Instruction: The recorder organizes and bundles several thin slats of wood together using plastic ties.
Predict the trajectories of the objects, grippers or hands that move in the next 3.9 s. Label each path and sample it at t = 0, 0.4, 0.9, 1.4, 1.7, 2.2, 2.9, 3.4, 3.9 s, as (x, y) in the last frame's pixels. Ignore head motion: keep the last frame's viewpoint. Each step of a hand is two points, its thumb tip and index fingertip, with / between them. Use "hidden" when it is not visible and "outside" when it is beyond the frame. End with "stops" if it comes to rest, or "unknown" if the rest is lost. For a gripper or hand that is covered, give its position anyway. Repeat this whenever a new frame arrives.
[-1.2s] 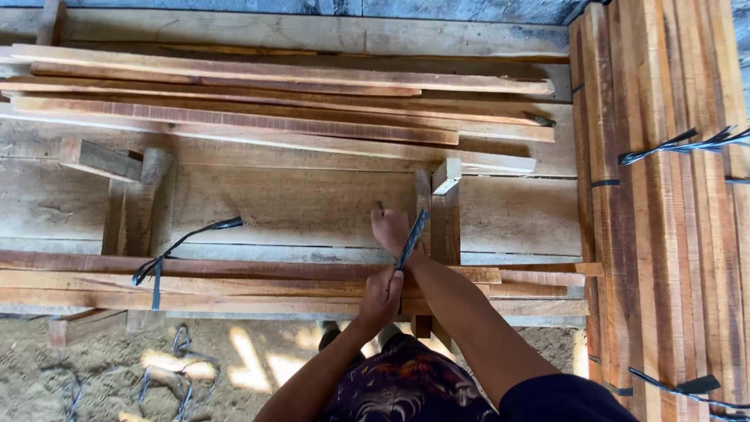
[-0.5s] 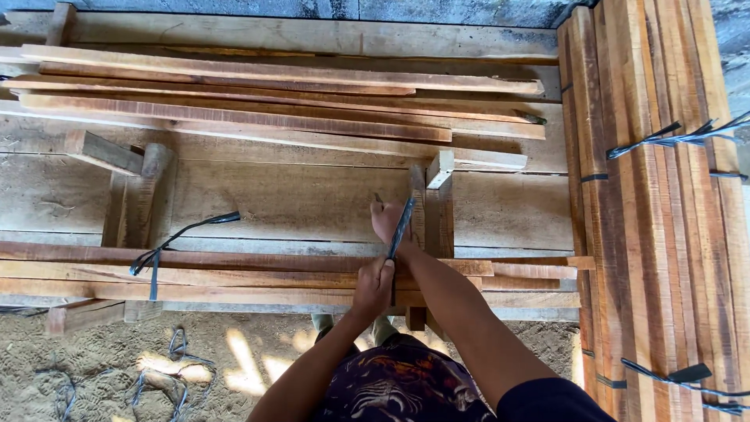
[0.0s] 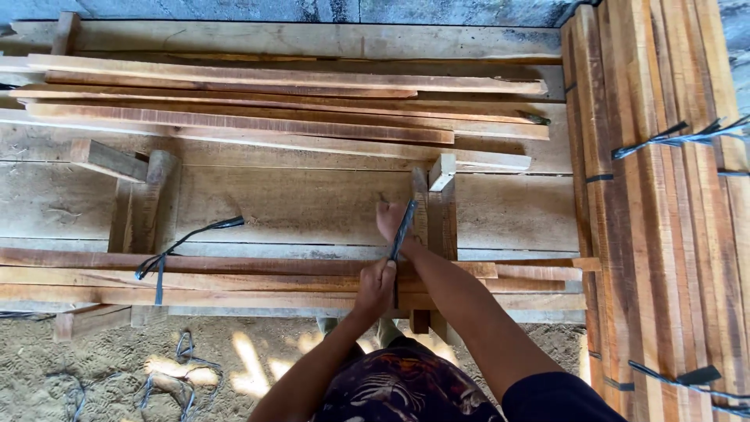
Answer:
black plastic tie: (396, 250) (401, 267) (406, 271) (406, 267) (407, 262) (422, 261) (412, 263) stops
left hand: (385, 260)/(389, 284) (386, 247)/(392, 271) (386, 254)/(400, 269) (408, 272)/(401, 269) (407, 258)/(407, 267) (418, 270)/(411, 260) (414, 269)/(410, 265) (415, 270)/(410, 266) (411, 277)/(404, 267)
right hand: (384, 203)/(389, 221) (426, 238)/(420, 258) (415, 274)/(423, 298) (416, 274)/(424, 299) (429, 272)/(421, 277) (428, 271)/(429, 295) (416, 290)/(418, 252) (419, 270)/(413, 261) (416, 271)/(410, 262)

